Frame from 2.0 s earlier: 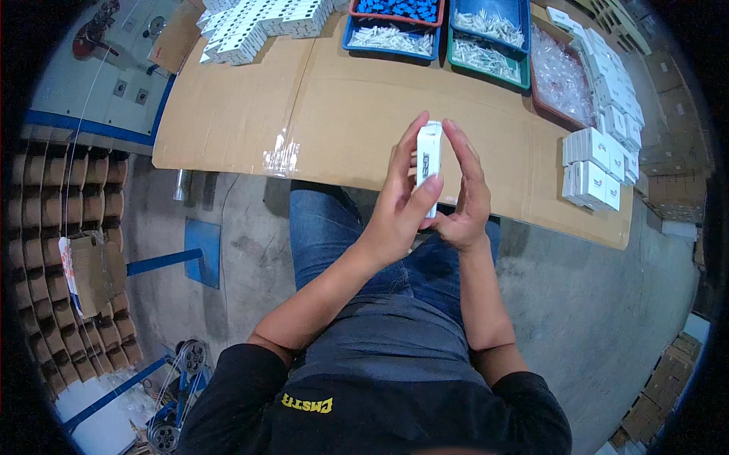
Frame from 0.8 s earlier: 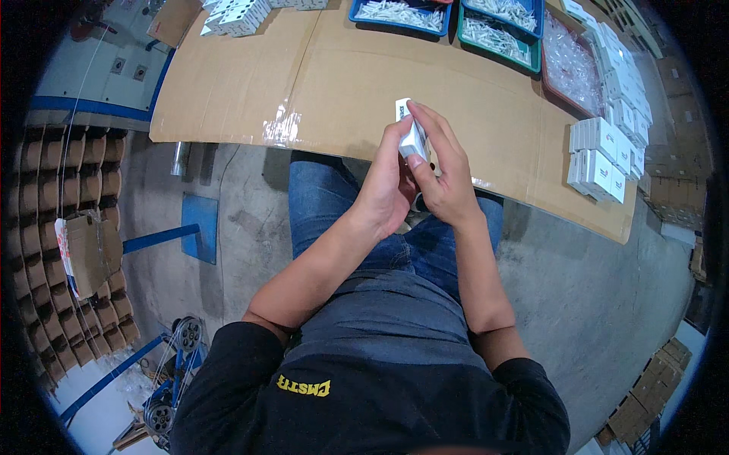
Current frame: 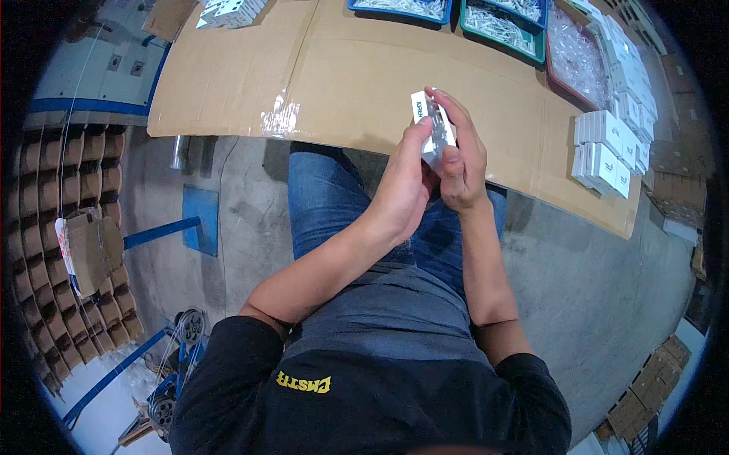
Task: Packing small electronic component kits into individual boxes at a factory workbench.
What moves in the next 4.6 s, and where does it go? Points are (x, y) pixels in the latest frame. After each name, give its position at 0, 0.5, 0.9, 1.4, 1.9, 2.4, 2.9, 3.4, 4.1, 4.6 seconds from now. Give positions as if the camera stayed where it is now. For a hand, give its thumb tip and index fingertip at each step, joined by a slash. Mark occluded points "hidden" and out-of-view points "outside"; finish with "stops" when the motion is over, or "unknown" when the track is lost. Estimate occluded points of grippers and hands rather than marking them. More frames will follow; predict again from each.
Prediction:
white plastic box base with moulded interior: (425, 125) (424, 131) (421, 131) (410, 118) (397, 106) (404, 101) stops
white square box cover: (447, 129) (493, 127) (491, 123) (490, 120) (471, 119) stops
left hand: (418, 120)/(446, 125) (393, 119)/(431, 105) (387, 118)/(429, 102) (384, 108)/(415, 98) (409, 121)/(373, 90) (403, 119)/(370, 84) (362, 90)/(347, 76) (360, 100)/(344, 83) (362, 103)/(346, 85) (366, 99)/(349, 80)
right hand: (450, 148)/(440, 96) (529, 140)/(497, 90) unknown

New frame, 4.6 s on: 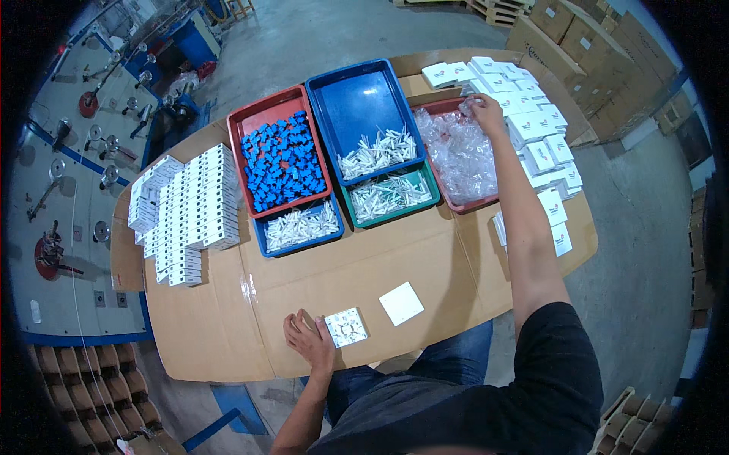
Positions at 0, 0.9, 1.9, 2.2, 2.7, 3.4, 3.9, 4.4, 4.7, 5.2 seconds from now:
small clear plastic bag: (468, 107) (386, 306) (376, 325) (379, 312) (356, 308) (354, 305) (347, 306) (352, 315) (347, 317) (345, 317)
left hand: (319, 322)/(298, 313) (374, 300)/(373, 290) (350, 309)/(353, 303) (368, 318)/(371, 313) (343, 313)/(348, 307) (362, 318)/(358, 319) (365, 324)/(360, 322) (354, 319)/(359, 312) (350, 320)/(355, 317) (354, 321)/(354, 317)
right hand: (469, 106)/(470, 96) (392, 306)/(390, 277) (378, 308)/(378, 304) (381, 296)/(377, 292) (377, 310)/(372, 309) (371, 312)/(374, 309) (367, 310)/(369, 302) (368, 318)/(367, 301) (367, 319)/(369, 311) (369, 321)/(361, 316)

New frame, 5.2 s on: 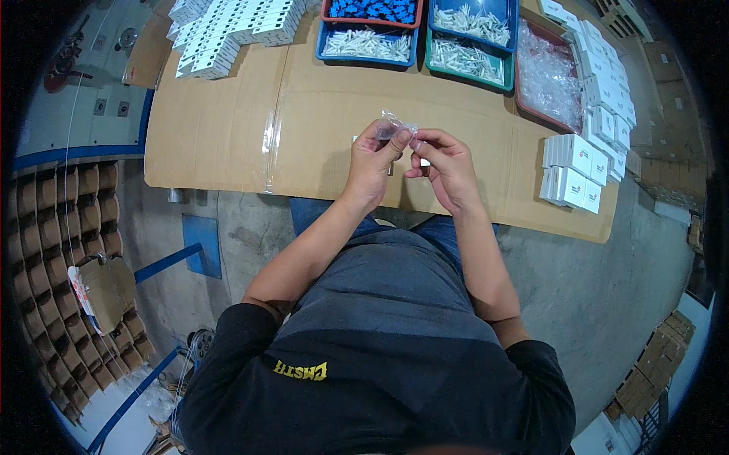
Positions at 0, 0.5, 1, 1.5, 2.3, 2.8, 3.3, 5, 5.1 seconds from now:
small clear plastic bag: (395, 127) (399, 128) (405, 136) (407, 151) (399, 148) (398, 151) (401, 149) stops
left hand: (405, 133)/(405, 131) (405, 132)/(404, 129) (413, 140)/(411, 130) (414, 163)/(416, 133) (409, 159)/(409, 128) (398, 158)/(408, 130) (399, 159)/(408, 135) (413, 166)/(414, 126) (414, 164)/(415, 126)
right hand: (417, 144)/(411, 135) (423, 142)/(415, 135) (426, 142)/(418, 141) (419, 147)/(422, 148) (411, 157)/(411, 152) (414, 163)/(416, 159) (416, 160)/(416, 154) (410, 157)/(398, 160) (412, 155)/(400, 158)

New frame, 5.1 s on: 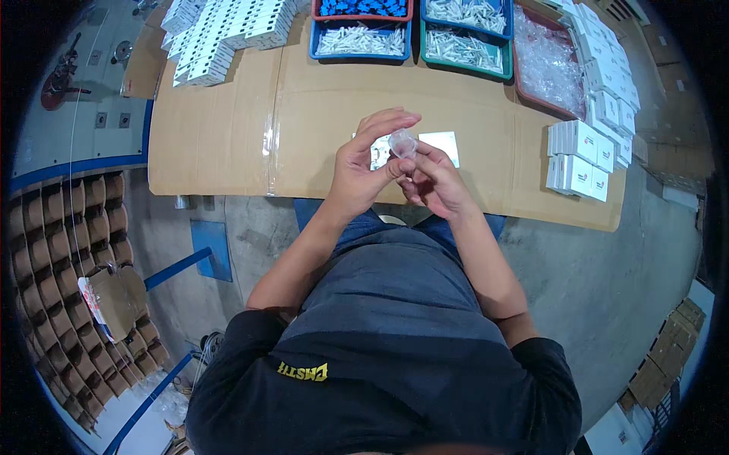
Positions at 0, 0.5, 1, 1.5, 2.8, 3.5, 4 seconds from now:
small clear plastic bag: (402, 144) (341, 132) (349, 131) (353, 132) (345, 130) (382, 128) (382, 132)
small white plastic sleeve: hidden hidden hidden hidden (507, 14) (404, 112) (386, 120)
left hand: (411, 161)/(409, 123) (348, 131)/(340, 117) (356, 135)/(348, 120) (357, 137)/(349, 122) (353, 132)/(343, 117) (395, 138)/(384, 105) (400, 141)/(390, 108)
right hand: (409, 152)/(398, 155) (474, 50)/(472, 48) (471, 16)/(462, 14) (475, 29)/(472, 20) (512, 7)/outside (412, 119)/(413, 106) (399, 123)/(399, 115)

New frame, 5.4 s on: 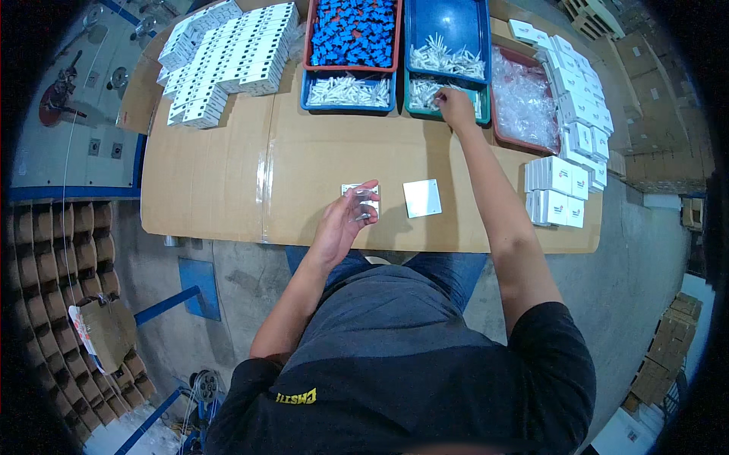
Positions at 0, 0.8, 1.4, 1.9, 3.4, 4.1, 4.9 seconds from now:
small clear plastic bag: (363, 202) (375, 184) (372, 198) (376, 197) (329, 192) (332, 195) (331, 197)
small white plastic tube: (439, 97) (447, 121) (393, 179) (375, 191) hidden hidden hidden
left hand: (348, 190)/(374, 184) (360, 170)/(385, 167) (361, 180)/(385, 183) (365, 178)/(388, 182) (318, 179)/(336, 182) stops
right hand: (438, 102)/(437, 97) (452, 130)/(449, 118) (400, 177)/(399, 171) (389, 186)/(384, 183) (351, 88)/(353, 75) (355, 93)/(352, 80) (375, 93)/(370, 93)

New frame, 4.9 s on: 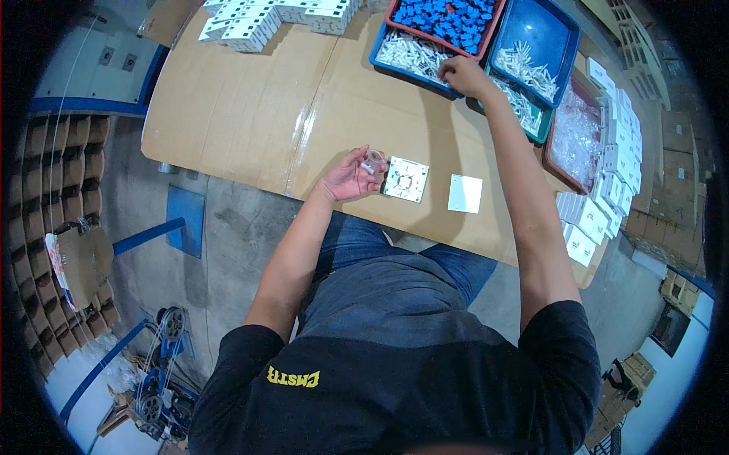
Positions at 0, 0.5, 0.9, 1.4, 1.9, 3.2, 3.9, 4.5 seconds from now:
small clear plastic bag: (372, 163) (373, 162) (374, 162) (376, 160) (373, 161) (374, 159) (372, 159) (435, 167)
small white plastic pin: hidden hidden hidden hidden hidden hidden (452, 99) (480, 151)
left hand: (364, 144)/(384, 154) (363, 144)/(383, 154) (364, 144)/(383, 154) (366, 142)/(385, 152) (363, 143)/(384, 151) (365, 143)/(382, 150) (355, 142)/(378, 145) (417, 148)/(447, 153)
right hand: (447, 71)/(440, 70) (432, 69)/(436, 61) (436, 71)/(435, 63) (439, 65)/(441, 60) (443, 70)/(445, 62) (442, 65)/(441, 64) (452, 102)/(449, 100) (489, 158)/(491, 148)

